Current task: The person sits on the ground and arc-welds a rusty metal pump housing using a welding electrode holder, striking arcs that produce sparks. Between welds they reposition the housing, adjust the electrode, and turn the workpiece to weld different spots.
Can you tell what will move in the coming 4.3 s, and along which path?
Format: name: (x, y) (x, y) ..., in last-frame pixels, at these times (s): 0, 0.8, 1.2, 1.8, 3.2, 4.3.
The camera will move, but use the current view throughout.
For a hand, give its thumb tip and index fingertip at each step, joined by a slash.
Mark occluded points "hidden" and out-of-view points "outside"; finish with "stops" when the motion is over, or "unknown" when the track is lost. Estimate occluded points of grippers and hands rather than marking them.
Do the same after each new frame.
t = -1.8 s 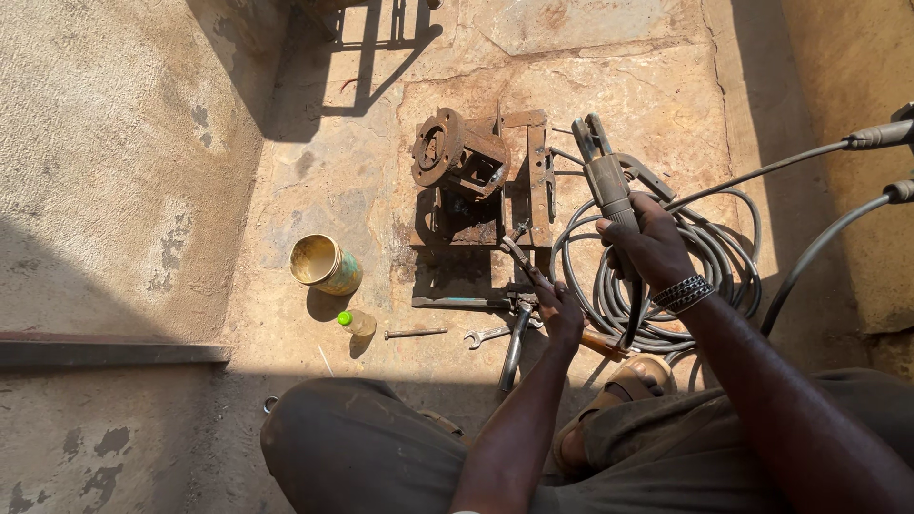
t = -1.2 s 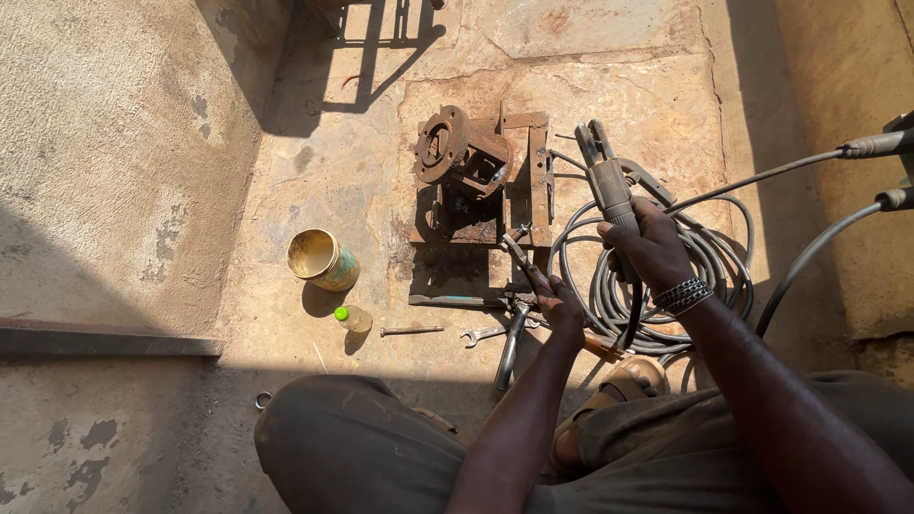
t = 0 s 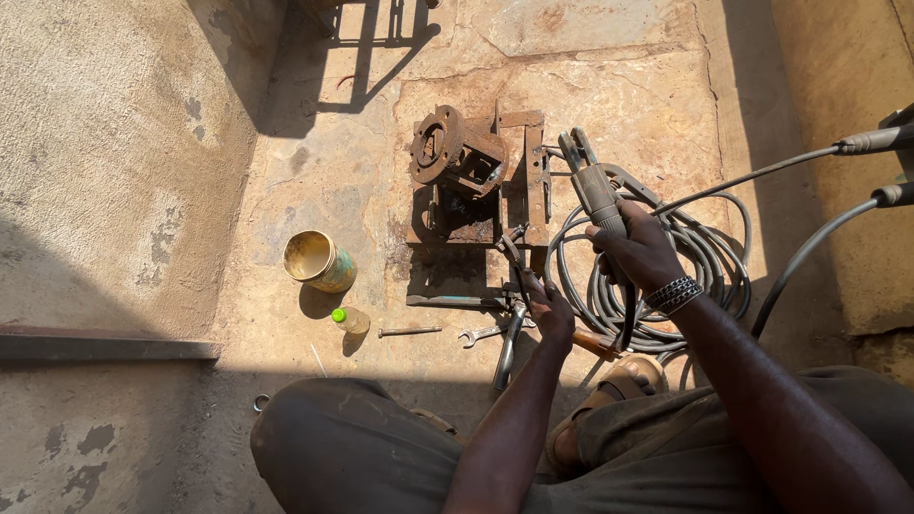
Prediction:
welding electrode holder: (594, 190) (587, 194) (584, 195) (583, 194) (626, 169) (629, 164)
long metal pliers: (520, 268) (517, 270) (516, 269) (518, 269) (537, 248) (498, 233)
left hand: (548, 278)/(538, 285) (546, 282)/(515, 295) (546, 281)/(523, 293) (545, 279)/(524, 299) (583, 236)/(542, 252) (534, 231)/(491, 210)
right hand: (589, 230)/(597, 223) (583, 235)/(592, 226) (580, 236)/(589, 227) (580, 235)/(589, 226) (623, 214)/(631, 211) (623, 213)/(630, 206)

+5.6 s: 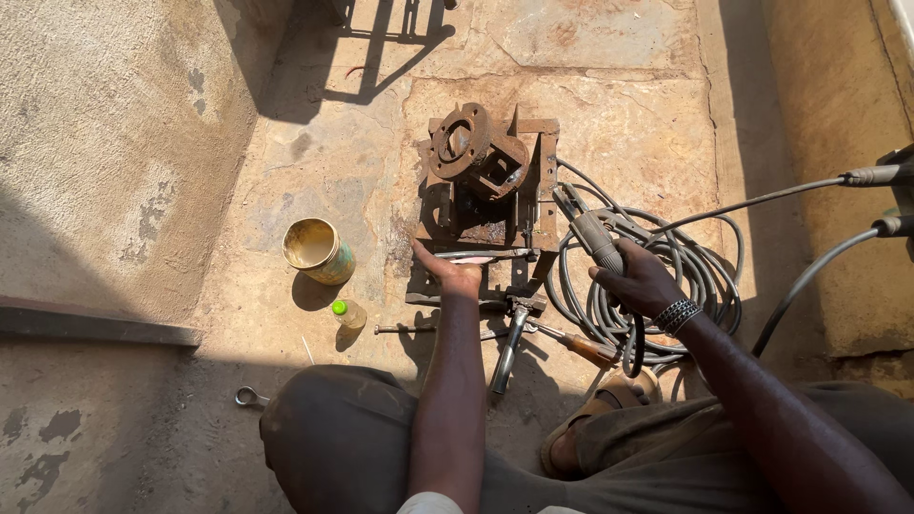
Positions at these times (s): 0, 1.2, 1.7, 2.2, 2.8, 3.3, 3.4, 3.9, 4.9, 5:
welding electrode holder: (591, 234) (580, 243) (578, 247) (608, 231) (579, 239) stops
left hand: (405, 240)/(425, 233) (428, 258)/(443, 258) (427, 258)/(442, 256) (433, 260)/(438, 255) (437, 262)/(437, 260) stops
right hand: (591, 272)/(605, 263) (582, 274)/(595, 268) (581, 280)/(596, 279) (622, 262)/(634, 241) (589, 263)/(602, 232) (590, 264)/(601, 233) (591, 265)/(604, 235) (589, 262)/(601, 233) (582, 259)/(603, 238) (584, 262)/(602, 240)

